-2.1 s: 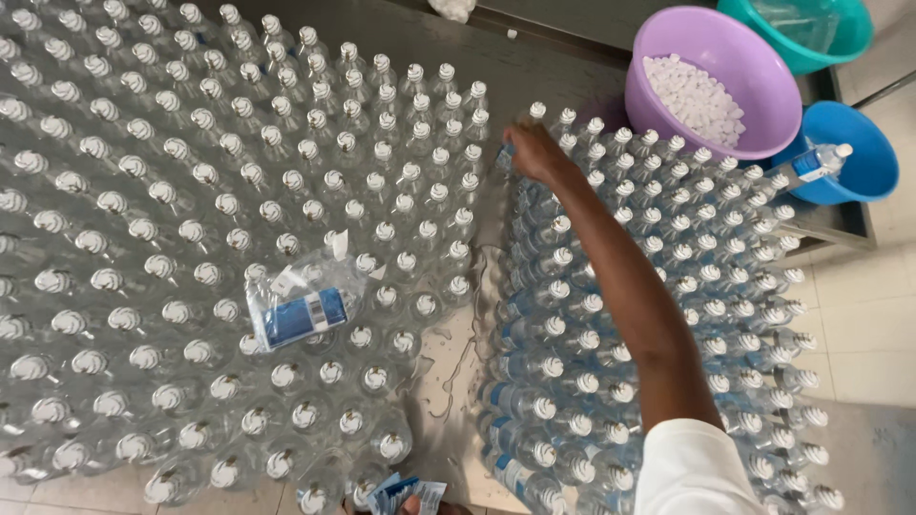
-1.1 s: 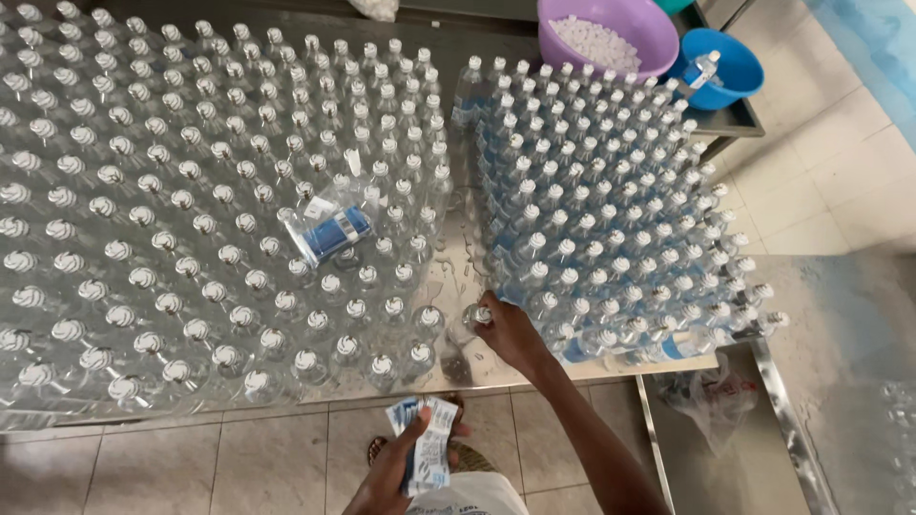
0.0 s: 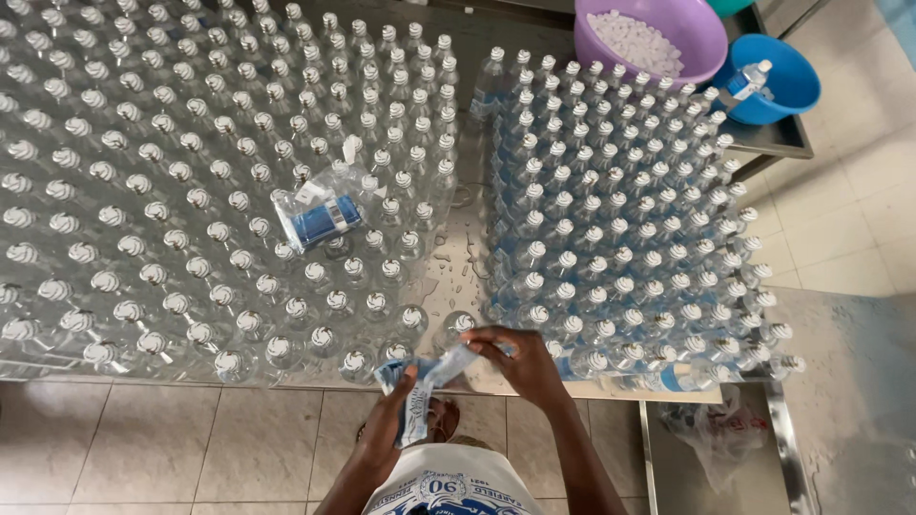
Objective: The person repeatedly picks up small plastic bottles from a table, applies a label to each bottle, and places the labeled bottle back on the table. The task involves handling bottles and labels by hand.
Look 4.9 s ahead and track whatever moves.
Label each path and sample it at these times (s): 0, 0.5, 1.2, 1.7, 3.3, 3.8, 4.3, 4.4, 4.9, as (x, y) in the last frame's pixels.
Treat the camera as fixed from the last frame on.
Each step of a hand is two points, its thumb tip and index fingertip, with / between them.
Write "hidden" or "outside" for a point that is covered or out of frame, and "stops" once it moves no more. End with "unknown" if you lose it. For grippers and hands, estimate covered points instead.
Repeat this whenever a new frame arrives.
stack of blue and white labels: (409, 398) (404, 391) (395, 395) (370, 412) hidden (407, 397) (389, 419) (383, 423) (400, 425)
clear plastic bottle with white cap: (459, 330) (459, 330) (455, 336) (454, 334) (485, 102) stops
clear plastic bottle with white cap: hidden hidden hidden hidden (438, 207) (438, 194) (458, 275) (460, 302) (456, 333)
blue and white sleeve label: (451, 363) (460, 328) (453, 333) (445, 341) (479, 114) stops
left hand: (408, 378)/(425, 367) (403, 365)/(422, 362) (398, 368)/(422, 371) (371, 385)/(395, 385) unknown
right hand: (473, 349)/(465, 334) (474, 313)/(468, 304) (449, 346)/(474, 300) (443, 351)/(465, 321) (490, 99)/(489, 76) (444, 178)/(439, 162) (462, 267)/(467, 259) (462, 299)/(470, 290) (449, 354)/(456, 340)

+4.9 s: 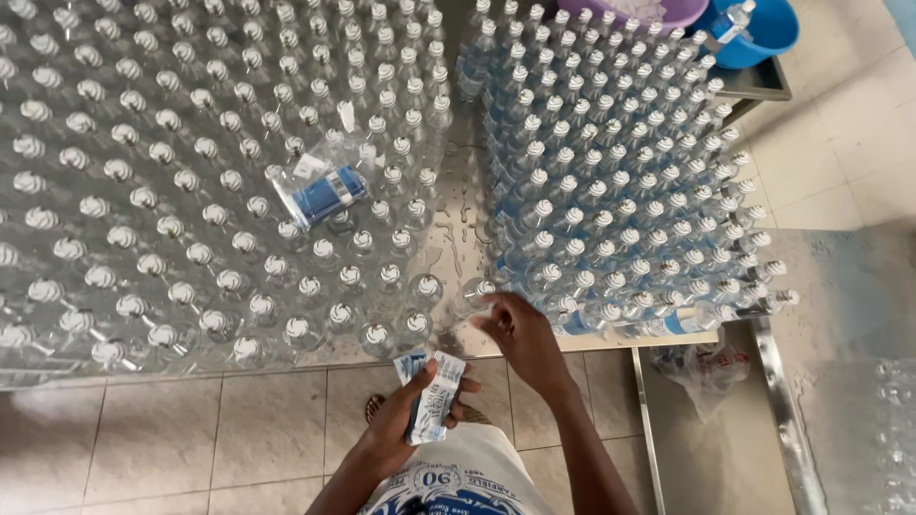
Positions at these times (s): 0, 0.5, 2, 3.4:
stack of blue and white labels: (432, 393) (448, 381) (423, 371) (378, 415)
blue and white sleeve label: hidden (471, 368) (462, 308) (457, 307)
left hand: (434, 363)/(469, 372) (456, 352)/(487, 356) (420, 344)/(450, 349) (380, 387)/(400, 388)
right hand: (474, 320)/(478, 306) (484, 346)/(481, 324) (460, 317)/(478, 278) (453, 319)/(488, 275)

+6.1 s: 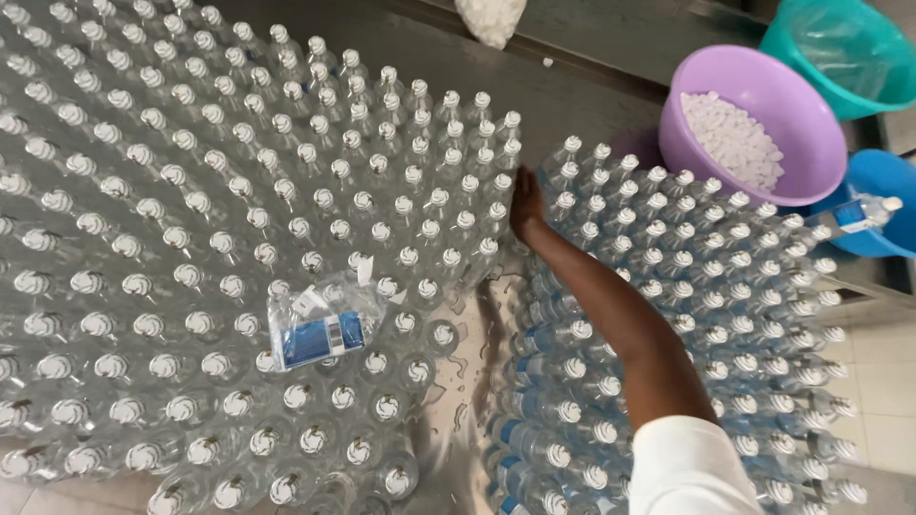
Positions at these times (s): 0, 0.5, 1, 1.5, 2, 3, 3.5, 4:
clear plastic bottle with white cap: (477, 263) (475, 265) (470, 404) outside outside outside outside (442, 505)
right hand: (516, 199)/(517, 181) (468, 263)/(480, 242) (474, 412)/(487, 404) outside/(473, 514) outside (475, 502)/(471, 484) outside/(485, 494) (430, 510)/(475, 459)

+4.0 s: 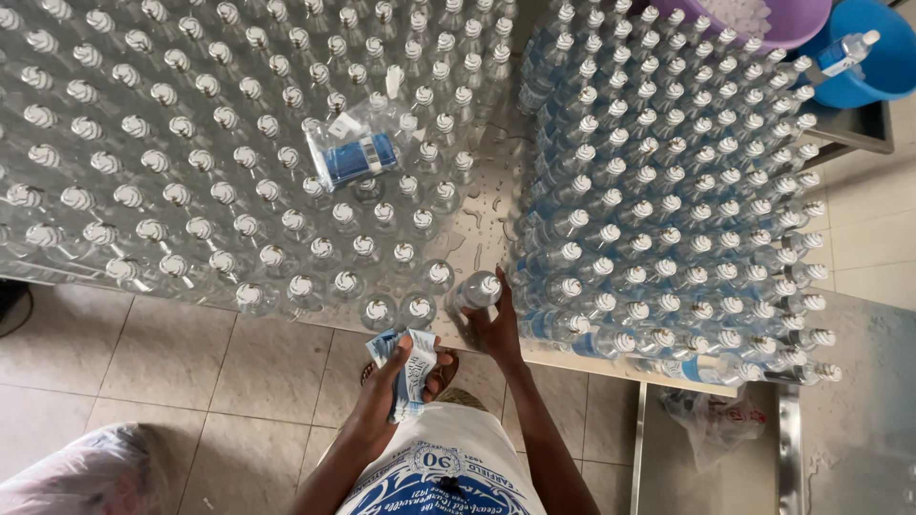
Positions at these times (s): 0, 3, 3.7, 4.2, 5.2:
stack of blue and white labels: (409, 369) (399, 343) (429, 369) (424, 350) (409, 350)
clear plastic bottle with white cap: (477, 295) (534, 100) stops
blue and white sleeve label: (469, 298) (526, 116) stops
blue and white sleeve label: hidden hidden (448, 367) (469, 324) (493, 302)
left hand: (406, 342)/(437, 343) (397, 325)/(435, 344) (441, 341)/(475, 357) (428, 321)/(456, 333) (413, 319)/(442, 323)
right hand: (465, 309)/(499, 269) (472, 308)/(497, 274) (450, 359)/(456, 321) (486, 317)/(487, 304) (510, 295)/(513, 285)

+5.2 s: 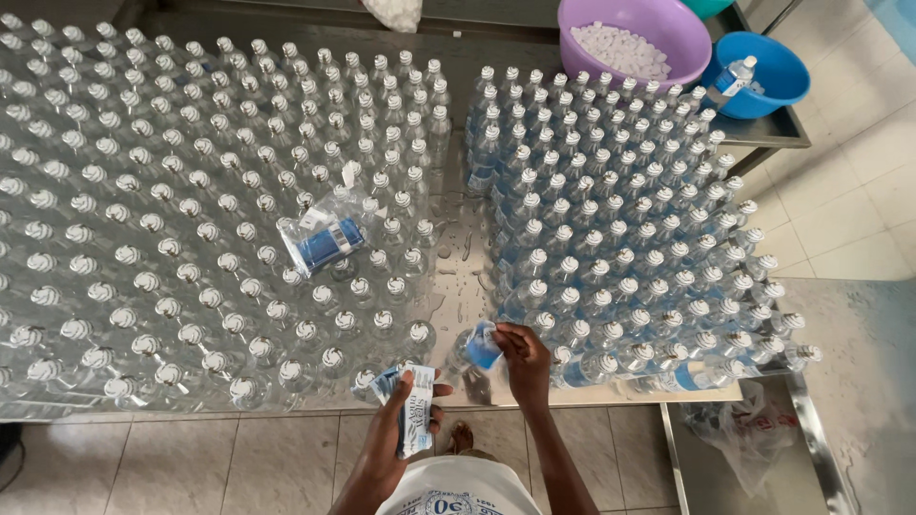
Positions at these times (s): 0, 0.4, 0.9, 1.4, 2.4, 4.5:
stack of blue and white labels: (409, 406) (411, 404) (401, 416) (392, 421) (365, 444) (370, 402)
clear plastic bottle with white cap: (477, 352) (477, 352) (469, 351) (471, 350) (473, 351) (483, 187)
blue and white sleeve label: (482, 346) (471, 350) (469, 348) (471, 350) (467, 357) (480, 200)
left hand: (408, 374)/(437, 374) (407, 374)/(433, 374) (398, 385)/(421, 386) (391, 393)/(417, 392) (362, 413)/(394, 408) (364, 387)/(403, 382)
right hand: (496, 336)/(498, 326) (493, 354)/(494, 341) (466, 362)/(499, 310) (472, 366)/(490, 330) (457, 370)/(477, 339) (459, 248)/(478, 210)

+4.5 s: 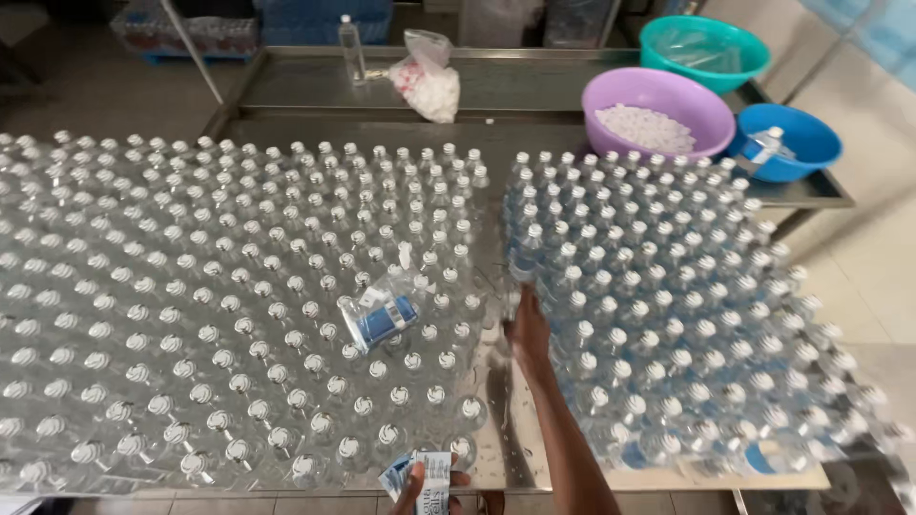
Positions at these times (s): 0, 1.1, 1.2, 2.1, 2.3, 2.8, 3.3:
stack of blue and white labels: (424, 481) outside outside (471, 494) (470, 498) (461, 505) outside
blue and white sleeve label: hidden outside outside (511, 428) (509, 430) (507, 433) (501, 438)
left hand: (417, 464)/(455, 459) outside outside (460, 467)/(480, 456) (459, 471)/(481, 461) (451, 479)/(481, 473) (418, 502)/(449, 491)
right hand: (505, 320)/(522, 283) outside/(504, 499) outside/(509, 498) (527, 415)/(522, 402) (533, 429)/(526, 413) (504, 449)/(528, 390) (499, 453)/(514, 416)

